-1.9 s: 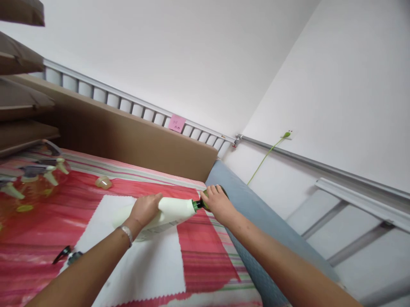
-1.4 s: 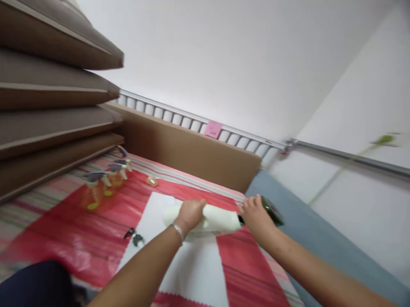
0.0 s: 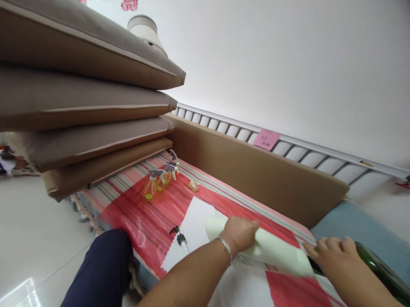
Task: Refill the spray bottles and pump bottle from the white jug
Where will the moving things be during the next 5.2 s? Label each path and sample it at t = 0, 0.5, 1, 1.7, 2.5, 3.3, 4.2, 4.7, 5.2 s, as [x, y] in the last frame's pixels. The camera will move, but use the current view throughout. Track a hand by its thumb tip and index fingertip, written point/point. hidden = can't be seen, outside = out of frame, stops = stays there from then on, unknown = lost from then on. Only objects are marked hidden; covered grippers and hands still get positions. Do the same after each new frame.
white detergent jug: [265, 247] [238, 229] [221, 219] stops
dark green pump bottle: [372, 265] [322, 256] [248, 258] [231, 269] [219, 273] [217, 273] [221, 276] [206, 267] [177, 205]
black pump head with tube: [179, 236] [179, 236] [179, 236] [179, 236] [181, 236] [246, 233] [234, 259] [212, 249] [182, 191]
left hand: [251, 234]/[252, 232] [227, 214]/[228, 210] [210, 207]/[210, 203] [186, 230]/[178, 236] [186, 231]/[179, 241] [256, 243]/[242, 228] [240, 281]/[237, 259] [220, 268]/[216, 247] [187, 198]/[183, 193]
right hand: [328, 255]/[306, 246] [323, 266]/[322, 232] [254, 262]/[268, 248] [240, 287]/[250, 255] [229, 301]/[241, 260] [224, 302]/[239, 259] [228, 300]/[237, 260] [213, 306]/[220, 260] [215, 299]/[218, 262]

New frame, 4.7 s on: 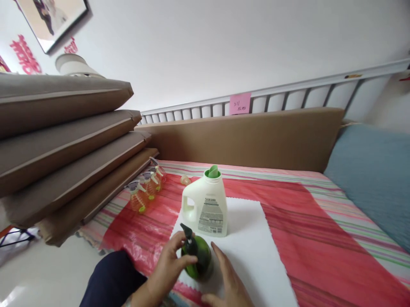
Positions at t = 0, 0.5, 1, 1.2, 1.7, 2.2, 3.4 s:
dark green pump bottle: [197, 258] [168, 207] [167, 208] [167, 207] stops
black pump head with tube: [189, 238] [164, 193] [162, 192] stops
left hand: [196, 255]/[194, 235] [169, 198]/[165, 194] [170, 197]/[165, 194] [166, 197]/[160, 192] [164, 242]/[165, 242] [170, 233]/[172, 261] [170, 209]/[175, 190]
right hand: [212, 295]/[212, 245] [218, 286]/[213, 248] [220, 276]/[216, 245] [222, 272]/[219, 244] [226, 264]/[222, 251] outside [188, 227]/[210, 212]

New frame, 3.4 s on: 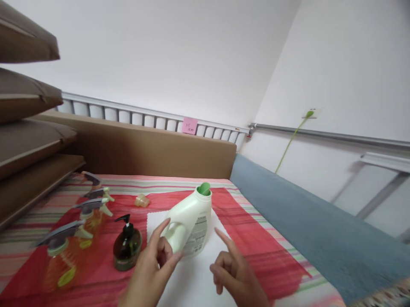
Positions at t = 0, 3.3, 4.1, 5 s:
left hand: [178, 251]/[168, 221] [160, 262]/[157, 266] [121, 220]/[122, 260] [132, 219]/[129, 256]
right hand: [214, 263]/[216, 233] [211, 295]/[200, 280] [226, 216]/[221, 250] [210, 223]/[210, 258]

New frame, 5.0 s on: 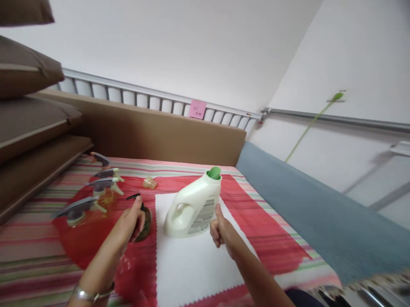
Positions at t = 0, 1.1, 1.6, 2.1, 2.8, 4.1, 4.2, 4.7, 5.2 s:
dark green pump bottle: [143, 223] [143, 223] [143, 223] [143, 223] [143, 223] [141, 224] [147, 223] [145, 229] [148, 257]
black pump head with tube: [136, 199] [136, 199] [136, 199] [136, 199] [136, 199] [149, 198] [151, 197] [191, 231] [186, 227]
yellow spray bottle with grey trigger: [79, 226] [79, 226] [79, 226] [85, 221] [93, 227] [82, 233] stops
left hand: [142, 197]/[141, 230] [135, 217]/[130, 240] unknown

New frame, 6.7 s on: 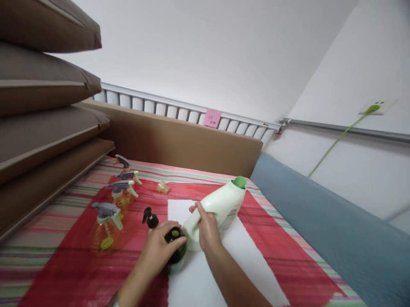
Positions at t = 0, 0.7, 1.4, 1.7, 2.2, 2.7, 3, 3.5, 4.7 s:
white detergent jug: [219, 210] [263, 253] [266, 258] [263, 258] [264, 255] [266, 253] stops
dark green pump bottle: [174, 247] [187, 239] [189, 241] stops
left hand: [184, 238]/[182, 228] [195, 230]/[192, 221] [193, 234]/[192, 224] [195, 233]/[194, 224] [195, 234]/[195, 227] stops
right hand: [198, 201]/[194, 206] [269, 242]/[279, 253] [264, 250]/[260, 242] [258, 247]/[254, 238] [255, 243]/[255, 233] [253, 240]/[254, 230] [252, 239]/[253, 227] stops

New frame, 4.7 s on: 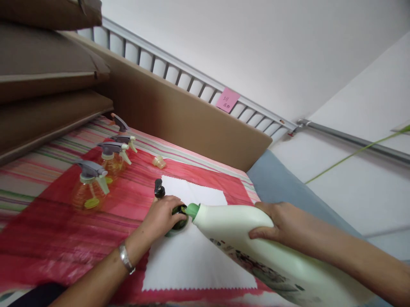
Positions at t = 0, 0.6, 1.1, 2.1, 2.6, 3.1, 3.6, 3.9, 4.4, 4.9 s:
white detergent jug: [263, 248] [262, 249] [263, 248] [262, 249] [255, 253] [227, 200] [216, 189] stops
black pump head with tube: [160, 189] [160, 189] [160, 189] [160, 189] [160, 189] [160, 189] [160, 189] [160, 189] [158, 191] [221, 189]
left hand: [186, 216]/[187, 208] [186, 216]/[187, 208] [186, 216]/[187, 208] [186, 216]/[187, 208] [183, 213]/[185, 206] [182, 210]/[181, 201] [184, 212]/[184, 202] [183, 231]/[183, 201] [182, 232]/[181, 203] [183, 232]/[180, 199]
right hand: [250, 230]/[251, 220] [250, 230]/[251, 220] [250, 231]/[251, 220] [249, 231]/[251, 220] [250, 236]/[248, 227] [241, 200]/[243, 209] [219, 197]/[219, 200] [241, 206]/[244, 199] [155, 201]/[155, 196] [213, 188]/[217, 177]

